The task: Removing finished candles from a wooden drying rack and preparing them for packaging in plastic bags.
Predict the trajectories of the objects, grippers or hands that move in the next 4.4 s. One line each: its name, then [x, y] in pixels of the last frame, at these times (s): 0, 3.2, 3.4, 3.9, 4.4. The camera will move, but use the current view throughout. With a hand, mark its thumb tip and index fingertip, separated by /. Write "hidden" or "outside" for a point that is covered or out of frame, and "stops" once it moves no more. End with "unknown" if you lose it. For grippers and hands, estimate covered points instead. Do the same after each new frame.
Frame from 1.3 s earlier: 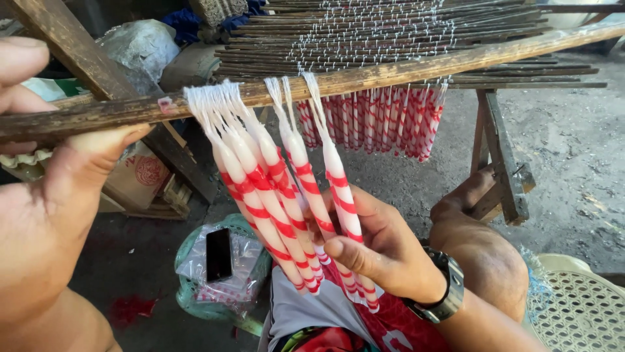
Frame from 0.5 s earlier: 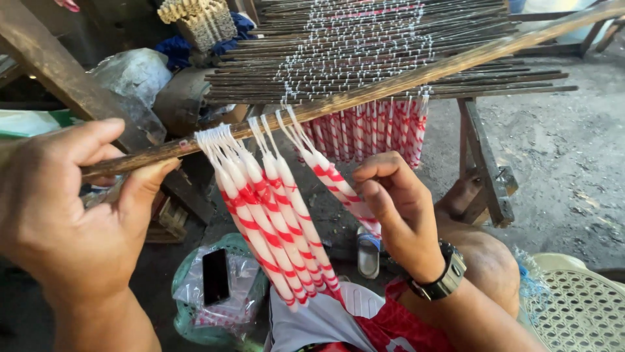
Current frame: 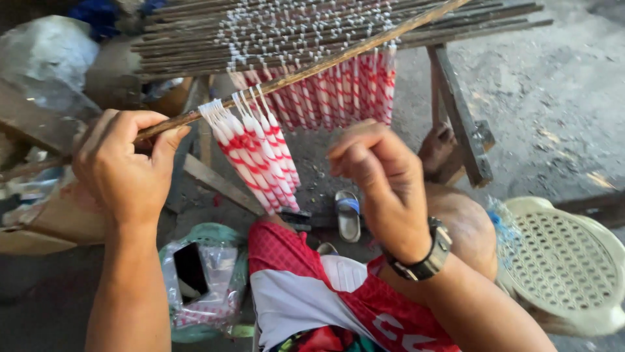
long wooden stick: [283, 82] [320, 114] stops
bunch of red and white striped candles: [259, 161] [304, 151] stops
right hand: [357, 148]/[337, 162] [286, 219]/[283, 199] [278, 213]/[280, 199] [293, 307]/[284, 277] [323, 260]/[322, 254]

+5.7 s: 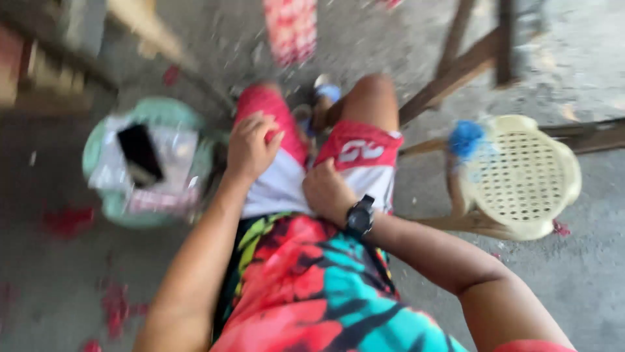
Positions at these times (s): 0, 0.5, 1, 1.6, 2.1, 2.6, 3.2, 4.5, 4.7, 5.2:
frayed blue woven sack scrap: [470, 142] [470, 142] [470, 142] [470, 142] [470, 142] [462, 137] [507, 130] [324, 158] [329, 152] [344, 143]
left hand: [281, 133]/[276, 127] [256, 140]/[252, 137] [263, 134]/[260, 131] [264, 134]/[261, 132] [262, 130]/[262, 130] [261, 132]/[259, 129] [260, 132]/[258, 129] [317, 164]/[311, 132] [313, 159]/[306, 128] [267, 127]/[279, 123]
right hand: [310, 189]/[313, 182] [305, 187]/[306, 179] [408, 179]/[404, 170] [486, 138]/[500, 140] [514, 135]/[520, 135] [477, 131]/[478, 130] [521, 137]/[521, 140] [362, 168]/[369, 170] [381, 153]/[374, 140] [387, 139]/[378, 141]

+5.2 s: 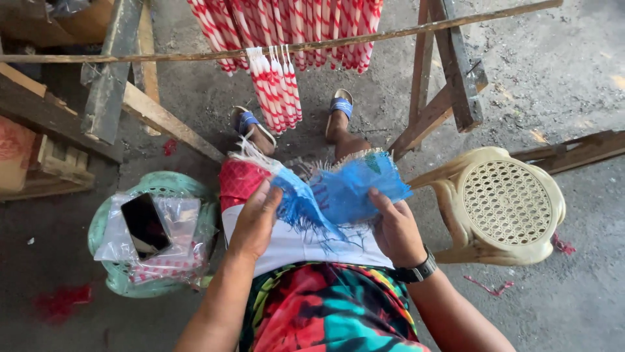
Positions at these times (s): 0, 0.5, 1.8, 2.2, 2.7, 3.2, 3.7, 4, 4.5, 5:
frayed blue woven sack scrap: [342, 194] [352, 191] [364, 179] [316, 143] [371, 170] [398, 176] [399, 173] [404, 175] [399, 170] [392, 176]
bunch of thin white plastic strands: hidden hidden hidden hidden hidden hidden hidden [298, 174] [214, 205] [285, 184]
left hand: [272, 187]/[281, 181] [315, 211]/[301, 180] [331, 177]/[333, 177] [298, 165]/[297, 161] [354, 233]/[356, 215] [313, 210]/[317, 203] [340, 192]/[336, 183] [306, 173]/[310, 177] [197, 186]/[210, 199] [314, 187]/[323, 175]
right hand: [379, 186]/[371, 188] [386, 173]/[381, 175] [397, 161]/[394, 159] [400, 180]/[402, 155] [394, 170]/[372, 167] [435, 177]/[401, 159] [419, 182]/[393, 166] [419, 178]/[394, 170] [418, 177]/[393, 169] [401, 190]/[380, 176]

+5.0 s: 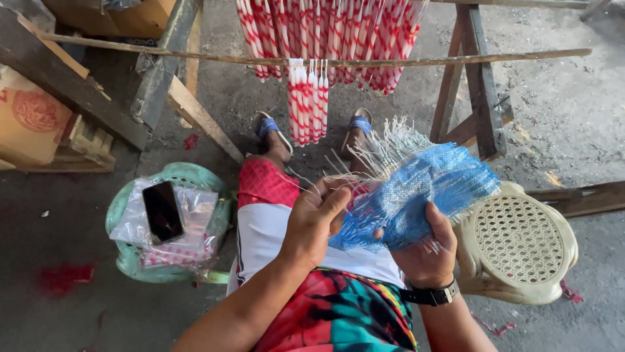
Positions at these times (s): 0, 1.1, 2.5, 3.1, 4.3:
frayed blue woven sack scrap: [420, 191] [427, 188] [440, 188] [430, 191] [423, 204]
bunch of thin white plastic strands: [317, 186] [249, 186] [273, 165] [321, 208] [302, 168]
left hand: [346, 192]/[354, 182] [287, 191]/[287, 215] [271, 157]/[266, 171] [353, 213]/[359, 213] [314, 166]/[309, 184]
right hand: [428, 205]/[408, 189] [440, 198]/[417, 191] [454, 202]/[429, 205] [440, 204]/[417, 205] [394, 229]/[399, 211]

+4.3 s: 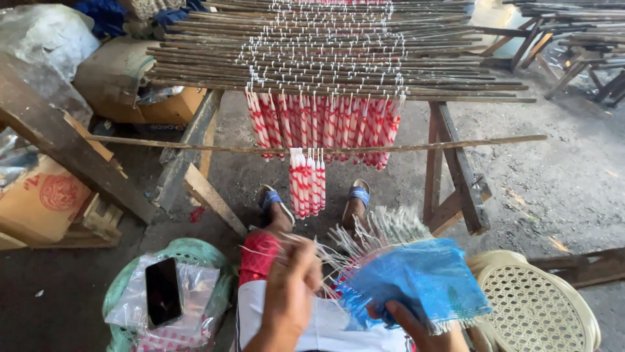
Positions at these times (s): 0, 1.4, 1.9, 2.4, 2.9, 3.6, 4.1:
frayed blue woven sack scrap: [415, 277] [423, 273] [432, 271] [422, 270] [414, 274] [389, 273] [431, 263]
bunch of thin white plastic strands: [298, 246] [317, 278] [267, 271] [311, 284] [313, 267] [288, 261] [200, 259]
left hand: [309, 245]/[304, 262] [346, 279]/[359, 269] [250, 249]/[260, 265] [337, 287]/[348, 288] [345, 264]/[351, 258] [317, 256]/[319, 259] [212, 242]/[221, 256]
right hand: [390, 305]/[393, 284] [416, 317]/[405, 311] [416, 293]/[401, 304] [395, 310]/[392, 291] [394, 308]/[387, 292] [378, 308]/[367, 310] [421, 296]/[415, 304]

